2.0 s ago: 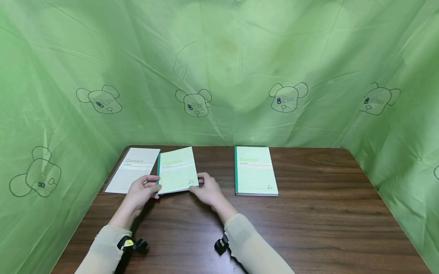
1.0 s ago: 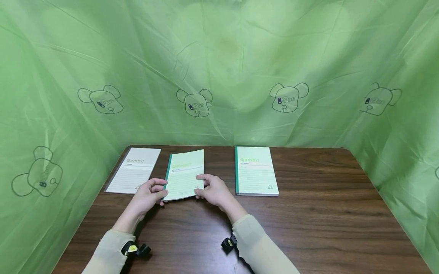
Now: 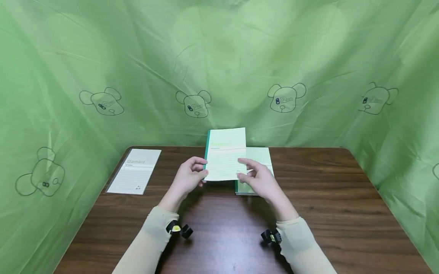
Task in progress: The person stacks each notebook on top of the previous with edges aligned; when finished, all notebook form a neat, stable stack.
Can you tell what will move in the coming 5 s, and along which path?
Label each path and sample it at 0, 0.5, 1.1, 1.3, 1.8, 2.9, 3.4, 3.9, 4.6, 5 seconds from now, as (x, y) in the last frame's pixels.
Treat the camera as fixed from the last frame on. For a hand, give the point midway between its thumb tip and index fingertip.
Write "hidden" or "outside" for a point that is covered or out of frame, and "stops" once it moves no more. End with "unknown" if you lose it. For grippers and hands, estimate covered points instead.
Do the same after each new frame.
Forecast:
light green notebook with green spine: (226, 155) (248, 153) (255, 158) (255, 160) (255, 166) stops
left hand: (206, 169) (228, 166) (237, 172) (238, 173) (240, 177) stops
right hand: (237, 168) (260, 168) (268, 172) (268, 173) (269, 178) (272, 183) (271, 184) (271, 184) (270, 183) (269, 180)

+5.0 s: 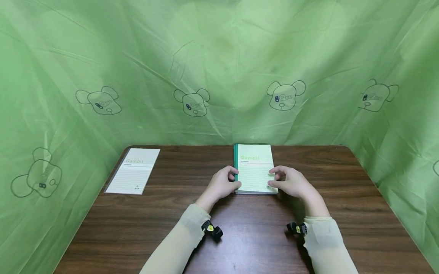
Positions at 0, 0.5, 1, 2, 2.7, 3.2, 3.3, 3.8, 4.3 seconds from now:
white notebook with grey spine: (132, 170) (132, 170) (132, 170) (135, 169) (156, 172) (159, 173) stops
left hand: (239, 179) (227, 176) (169, 173) (113, 182) (138, 187) (141, 185) (141, 185) (140, 181) (141, 179)
right hand: (269, 179) (245, 178) (204, 176) (156, 186) (167, 188) (174, 185) (174, 185) (178, 180) (177, 174)

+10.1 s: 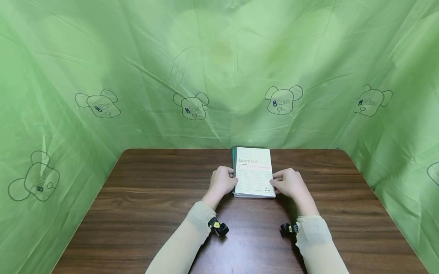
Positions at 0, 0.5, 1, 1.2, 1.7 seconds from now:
left hand: (233, 178) (234, 175) (208, 166) (177, 168) (144, 175)
right hand: (271, 182) (273, 180) (286, 174) (305, 177) (339, 186)

